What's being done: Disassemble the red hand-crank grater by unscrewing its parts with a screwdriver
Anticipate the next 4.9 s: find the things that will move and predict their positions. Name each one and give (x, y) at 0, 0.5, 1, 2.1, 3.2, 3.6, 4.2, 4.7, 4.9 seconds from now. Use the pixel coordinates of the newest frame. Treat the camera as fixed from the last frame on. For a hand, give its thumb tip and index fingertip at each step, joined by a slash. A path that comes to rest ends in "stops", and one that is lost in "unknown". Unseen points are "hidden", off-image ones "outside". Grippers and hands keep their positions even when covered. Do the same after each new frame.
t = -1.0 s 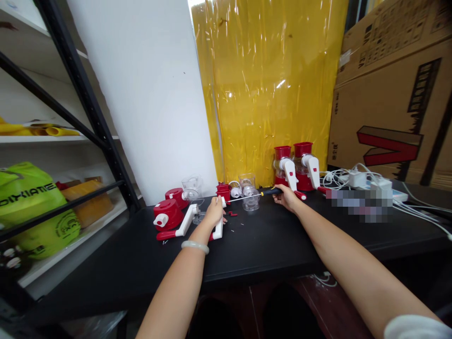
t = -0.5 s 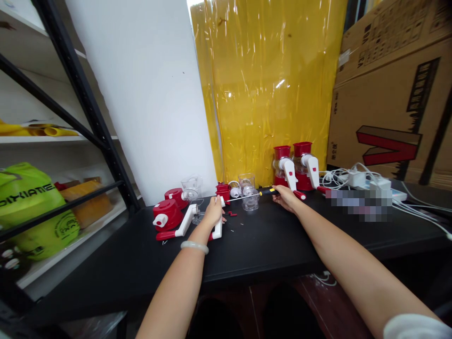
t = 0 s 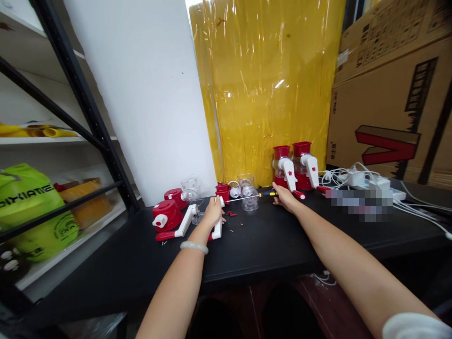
black and yellow screwdriver: (261, 195) (261, 194) (259, 196) (265, 193) (266, 199) (267, 202) (270, 205) (267, 211) (265, 211)
right hand: (270, 184)/(274, 190) (273, 183)/(273, 190) (271, 186)/(272, 190) (276, 182)/(277, 186) (277, 189)/(276, 191) (277, 193)/(279, 194) (277, 195)/(286, 198) (278, 216)/(279, 211) (275, 214)/(276, 209)

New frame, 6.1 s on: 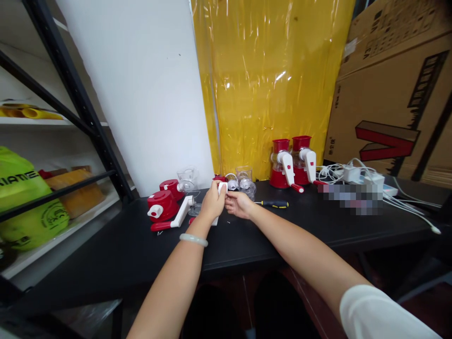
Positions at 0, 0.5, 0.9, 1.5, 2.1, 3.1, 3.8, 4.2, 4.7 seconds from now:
white crank handle with red grip: (218, 207) (221, 205) (222, 202) (222, 201) (213, 201) (216, 222) stops
thin white crank cover plate: hidden hidden hidden hidden (229, 193) (233, 198) (232, 199) (233, 190) (184, 214)
left hand: (223, 186)/(223, 186) (225, 186)/(224, 184) (225, 184)/(223, 181) (223, 183)/(222, 181) (212, 179)/(212, 178) (227, 197)/(219, 199) unknown
right hand: (225, 194)/(228, 198) (226, 193)/(232, 197) (226, 191)/(232, 196) (225, 189)/(232, 195) (236, 185)/(240, 189) (239, 184)/(243, 188) (237, 185)/(241, 189) (238, 182)/(242, 187) (235, 180)/(232, 186)

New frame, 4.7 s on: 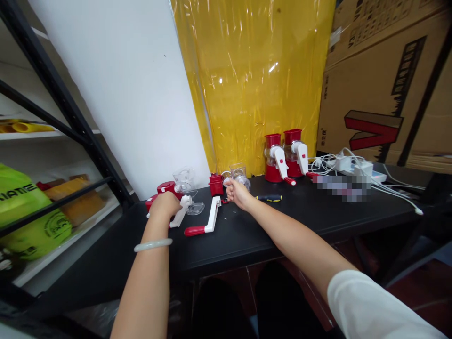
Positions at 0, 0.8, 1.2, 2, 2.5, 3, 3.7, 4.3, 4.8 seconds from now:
white crank handle with red grip: (212, 218) (212, 218) (212, 218) (212, 218) (211, 217) (215, 189) (223, 187) (224, 189) (217, 190)
left hand: (180, 207)/(179, 204) (182, 213)/(180, 212) (184, 210)/(180, 210) (205, 194)/(198, 199) (212, 214)/(213, 212) (217, 190)/(214, 187) (223, 192)/(222, 190) (225, 194)/(223, 190) (219, 195)/(215, 195)
right hand: (229, 178)/(225, 184) (226, 181)/(225, 184) (225, 181)/(224, 185) (225, 184)/(224, 187) (224, 187)/(223, 190) (222, 190)/(224, 190) (224, 189)/(226, 190) (225, 190)/(227, 194) (226, 194)/(222, 191)

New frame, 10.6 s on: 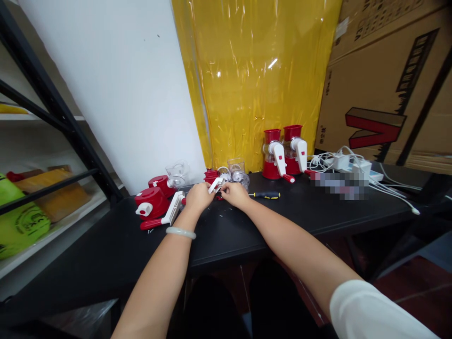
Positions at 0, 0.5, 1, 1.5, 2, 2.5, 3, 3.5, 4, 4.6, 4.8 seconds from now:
white crank handle with red grip: (214, 186) (215, 189) (214, 187) (216, 189) (216, 191) (216, 192) (216, 193) (215, 194) stops
left hand: (215, 192)/(213, 191) (215, 195)/(213, 194) (212, 195)/(210, 192) (214, 196)/(214, 192) (217, 197)/(218, 192) (217, 198)/(219, 192) (217, 199)/(219, 193) (216, 201)/(217, 196) (217, 201)/(218, 196) (221, 201)/(218, 199) (221, 202)/(218, 200)
right hand: (222, 194)/(221, 193) (224, 201)/(223, 202) (222, 189)/(218, 180) (220, 192)/(216, 181) (220, 193)/(217, 185) (220, 194)/(217, 186) (220, 194)/(216, 189) (220, 195)/(217, 191) (221, 195)/(218, 193) (223, 199)/(219, 197) (223, 199)/(218, 197)

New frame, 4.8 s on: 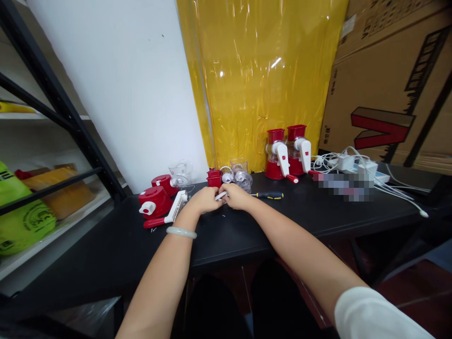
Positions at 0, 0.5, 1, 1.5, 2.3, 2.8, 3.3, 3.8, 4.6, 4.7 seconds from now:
white crank handle with red grip: (220, 196) (220, 198) (220, 198) (220, 199) (220, 199) (220, 196) (220, 192) (218, 188) (215, 182) (208, 179)
left hand: (223, 201)/(220, 200) (222, 202)/(221, 201) (221, 204)/(221, 201) (220, 205)/(221, 203) (220, 205)/(222, 202) (220, 203)/(221, 202) (220, 197)/(218, 201) (221, 192)/(217, 196) (217, 185)/(212, 189) (210, 183)/(204, 187)
right hand: (225, 198)/(220, 196) (225, 200)/(220, 199) (225, 201)/(220, 200) (225, 202)/(220, 200) (225, 202)/(220, 200) (225, 200)/(220, 198) (226, 193)/(221, 189) (226, 188)/(220, 180) (226, 186)/(222, 174) (226, 187)/(222, 174)

